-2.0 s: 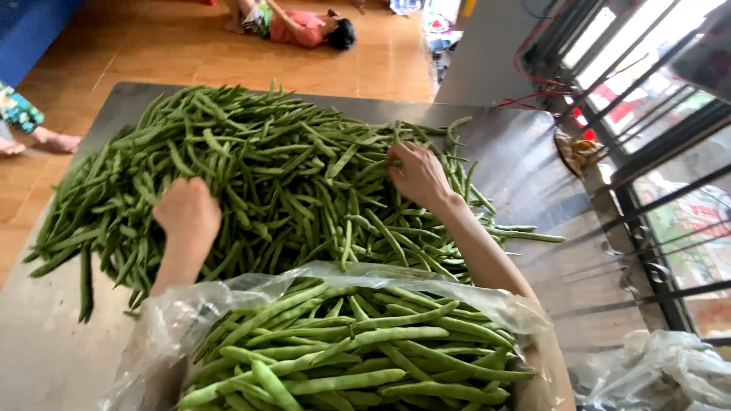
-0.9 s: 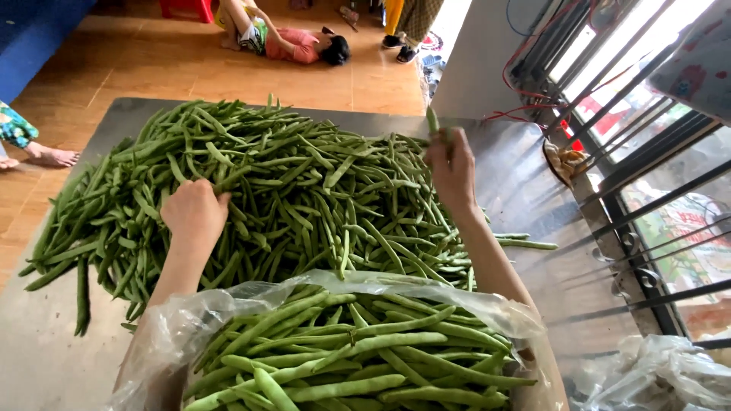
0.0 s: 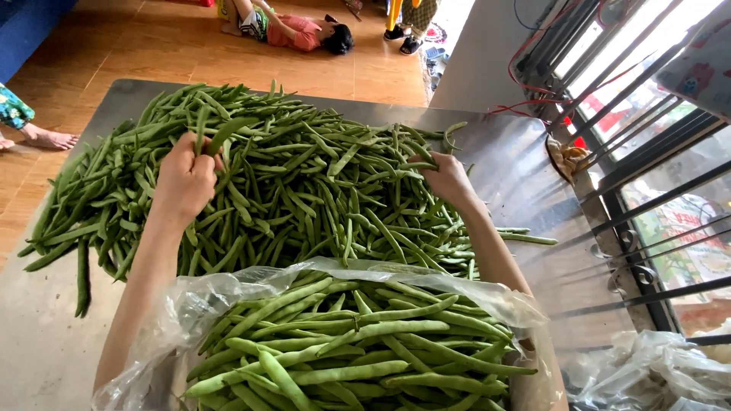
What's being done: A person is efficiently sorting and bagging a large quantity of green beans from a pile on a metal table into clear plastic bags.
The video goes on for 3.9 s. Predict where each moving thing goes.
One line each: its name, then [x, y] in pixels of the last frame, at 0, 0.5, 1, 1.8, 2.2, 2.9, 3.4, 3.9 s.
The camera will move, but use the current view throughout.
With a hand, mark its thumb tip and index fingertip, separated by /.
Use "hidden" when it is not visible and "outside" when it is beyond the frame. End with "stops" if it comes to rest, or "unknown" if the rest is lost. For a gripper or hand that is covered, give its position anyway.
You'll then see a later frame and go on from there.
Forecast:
handful of green beans: [215, 137] [228, 180] [232, 169] [309, 182] [337, 193] [245, 136] [206, 153] [226, 165]
handful of green beans: [420, 158] [407, 173] [417, 151] [411, 177] [387, 175] [412, 162] [371, 190] [455, 153]
left hand: [202, 161]/[220, 162] [219, 195]/[213, 196] [220, 185]/[213, 175] [303, 194]/[309, 184] [325, 197]/[332, 187] [245, 134]/[250, 128] [217, 164]/[205, 164] [232, 191]/[219, 187]
right hand: [417, 171]/[409, 163] [408, 187]/[402, 175] [407, 159]/[410, 150] [407, 193]/[415, 191] [387, 190]/[382, 178] [397, 184]/[410, 173] [383, 202]/[372, 187] [443, 151]/[441, 156]

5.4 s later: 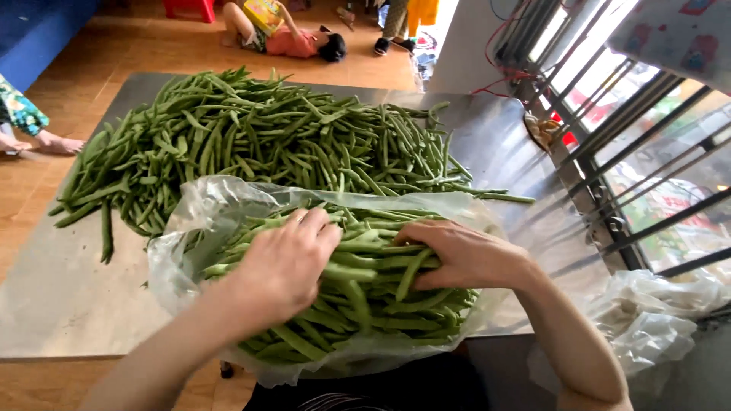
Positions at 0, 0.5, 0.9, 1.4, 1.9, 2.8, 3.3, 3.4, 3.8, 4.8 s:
handful of green beans: [343, 265] [302, 259] [302, 259] hidden hidden hidden hidden hidden hidden hidden
handful of green beans: [400, 251] [375, 252] [375, 252] hidden hidden hidden hidden hidden hidden hidden
handful of green beans: hidden hidden hidden hidden hidden hidden hidden hidden [256, 132] [255, 107]
left hand: [301, 268]/[324, 249] [305, 277]/[311, 197] [288, 304]/[274, 234] [207, 297]/[191, 306] [170, 255]/[162, 242] [258, 147]/[252, 148] [266, 152]/[249, 152] [263, 152]/[250, 151] [265, 147]/[260, 141] [256, 111]/[264, 109]
right hand: [410, 289]/[396, 249] [409, 303]/[405, 216] [375, 368]/[367, 348] [420, 407]/[419, 404] [490, 379]/[489, 370] [428, 156]/[421, 138] [430, 135]/[430, 129] [433, 140]/[434, 137] [430, 168]/[436, 154] [407, 151]/[412, 147]

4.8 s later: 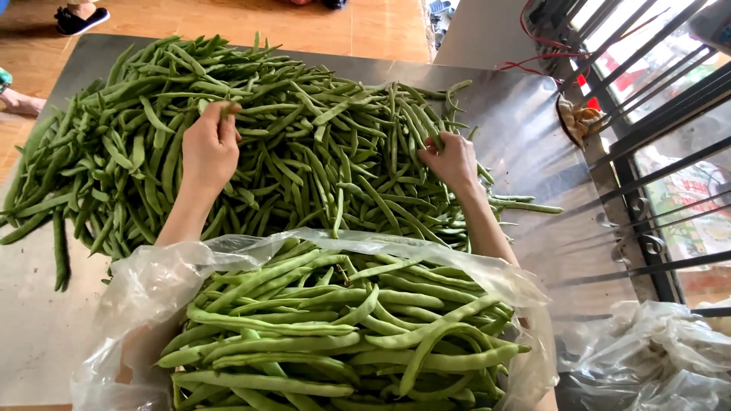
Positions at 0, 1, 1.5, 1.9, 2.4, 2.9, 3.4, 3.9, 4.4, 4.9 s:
handful of green beans: [228, 110] [175, 80] [220, 122] [225, 108] [226, 129] [257, 145] [198, 135] [55, 147] [311, 316] [310, 364]
handful of green beans: [432, 135] [429, 117] [427, 137] [435, 154] [461, 126] [405, 174] [438, 145] [659, 164] [396, 278] [395, 322]
left hand: [229, 116]/[240, 110] [189, 80]/[195, 86] [240, 155]/[239, 151] [232, 110]/[234, 112] [246, 144]/[235, 157] [257, 154]/[253, 161] [177, 103]/[186, 111] outside/[24, 88] [301, 344]/[325, 282] [311, 406]/[322, 301]
right hand: [421, 154]/[427, 147] [408, 146]/[424, 147] [417, 162]/[424, 157] [414, 173]/[431, 175] [452, 151]/[456, 161] [407, 192]/[411, 182] [419, 164]/[430, 158] [656, 135]/[626, 130] [395, 327]/[419, 317] [406, 377]/[397, 302]

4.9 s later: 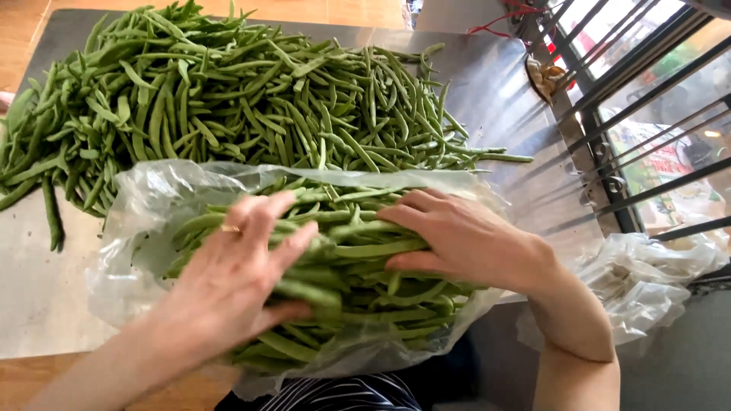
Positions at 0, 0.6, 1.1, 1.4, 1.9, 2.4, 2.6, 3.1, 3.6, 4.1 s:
handful of green beans: [303, 285] [255, 249] [255, 249] hidden hidden hidden hidden hidden hidden hidden
handful of green beans: [377, 237] [403, 239] [403, 239] hidden hidden hidden hidden hidden hidden hidden
handful of green beans: hidden hidden hidden hidden [228, 64] [277, 121] [283, 123] [278, 111] [156, 52] [125, 168]
handful of green beans: hidden hidden hidden hidden [394, 102] [374, 126] [389, 107] [375, 146] [411, 89] [581, 77]
left hand: [306, 315]/[309, 216] [220, 259]/[228, 167] [221, 113]/[224, 106] [264, 120]/[265, 116] [235, 75]/[243, 72] [268, 119]/[273, 112] [270, 124]/[275, 114] [265, 115]/[265, 108] [122, 22]/[144, 22] [206, 226]/[242, 180]
right hand: [386, 269]/[377, 213] [436, 128]/[425, 112] [365, 106]/[374, 96] [379, 110]/[385, 92] [391, 119]/[379, 119] [380, 139]/[378, 130] [395, 113]/[394, 99] [367, 155]/[384, 157] [397, 113]/[397, 127] [520, 125]/[512, 115]

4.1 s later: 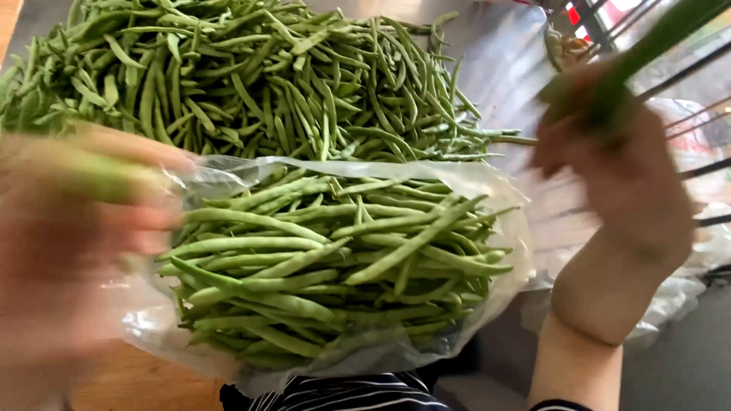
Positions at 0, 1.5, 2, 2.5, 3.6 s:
clear plastic bag of green beans: [331, 265] [337, 234] [298, 244] [284, 239] [311, 258]
handful of green beans: [103, 177] [239, 258] hidden hidden hidden
handful of green beans: [623, 74] [406, 222] hidden hidden hidden
left hand: [194, 245]/[231, 197] [211, 332]/[206, 371] [133, 343]/[92, 282] [49, 317]/[69, 228] [65, 265]/[138, 212]
right hand: [546, 128]/[537, 116] [269, 316]/[228, 230] [265, 378]/[213, 282] [533, 202]/[539, 167] [530, 184]/[525, 183]

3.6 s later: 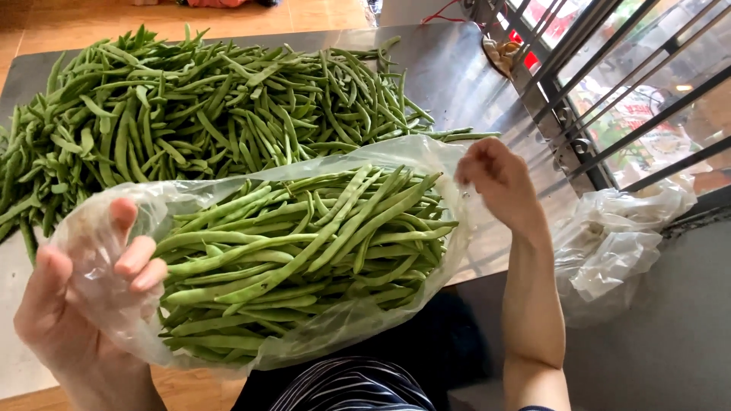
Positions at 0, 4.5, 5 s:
empty clear plastic bag: hidden [640, 271] [701, 253]
right hand: [470, 160]/[465, 160] [638, 288]/[678, 294] outside

